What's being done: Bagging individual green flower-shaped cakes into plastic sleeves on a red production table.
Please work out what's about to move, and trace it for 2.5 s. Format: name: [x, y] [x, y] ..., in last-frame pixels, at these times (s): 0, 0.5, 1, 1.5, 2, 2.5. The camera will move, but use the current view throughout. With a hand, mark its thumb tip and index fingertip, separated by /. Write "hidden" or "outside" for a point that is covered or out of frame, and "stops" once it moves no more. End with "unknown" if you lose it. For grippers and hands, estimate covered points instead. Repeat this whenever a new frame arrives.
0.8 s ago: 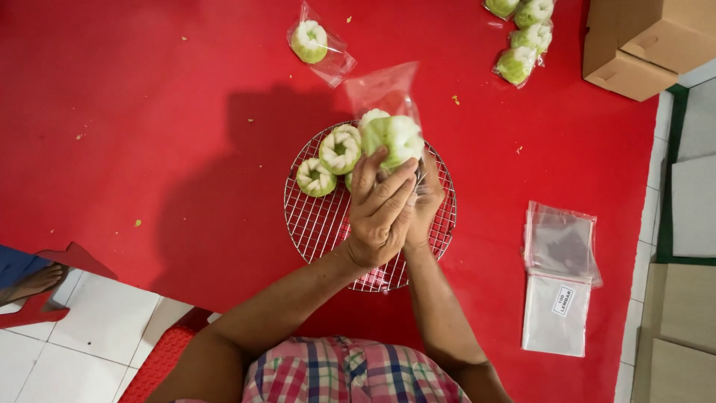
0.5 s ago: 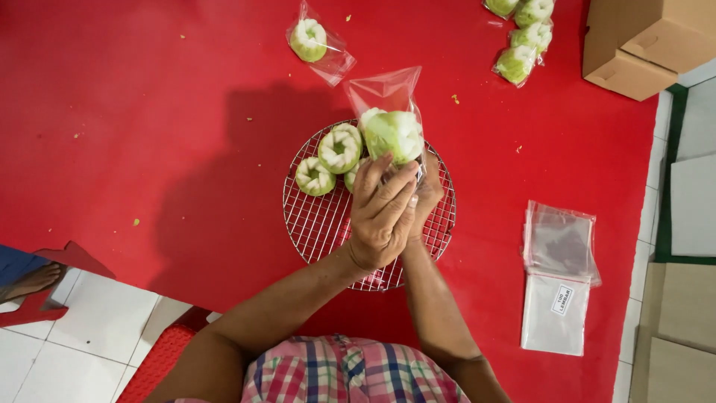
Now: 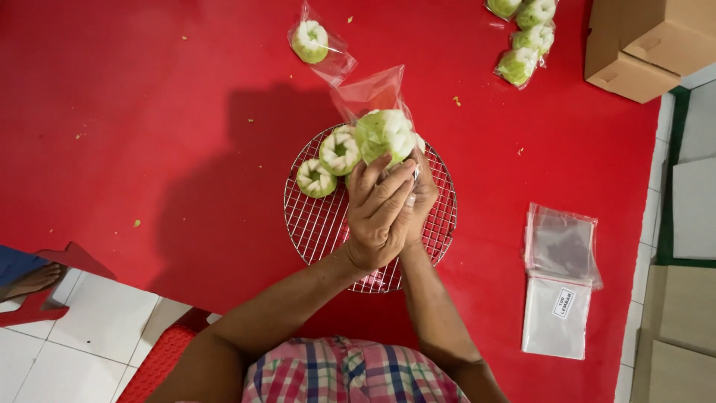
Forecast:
green flower-shaped cake: [385, 137] [392, 145] [358, 174] [391, 169] [397, 163] [391, 162]
clear plastic sleeve: [378, 121] [386, 131] [363, 181] [396, 177] [400, 170] [395, 167]
left hand: [411, 194]/[415, 179] [422, 208]/[428, 192] [306, 129]/[348, 125] [402, 204]/[363, 156] [392, 225]/[389, 187] [398, 221]/[398, 193]
right hand: [395, 162]/[405, 144] [396, 184]/[407, 154] [358, 206]/[388, 154] [373, 199]/[414, 162] [381, 194]/[423, 161] [386, 184]/[400, 167]

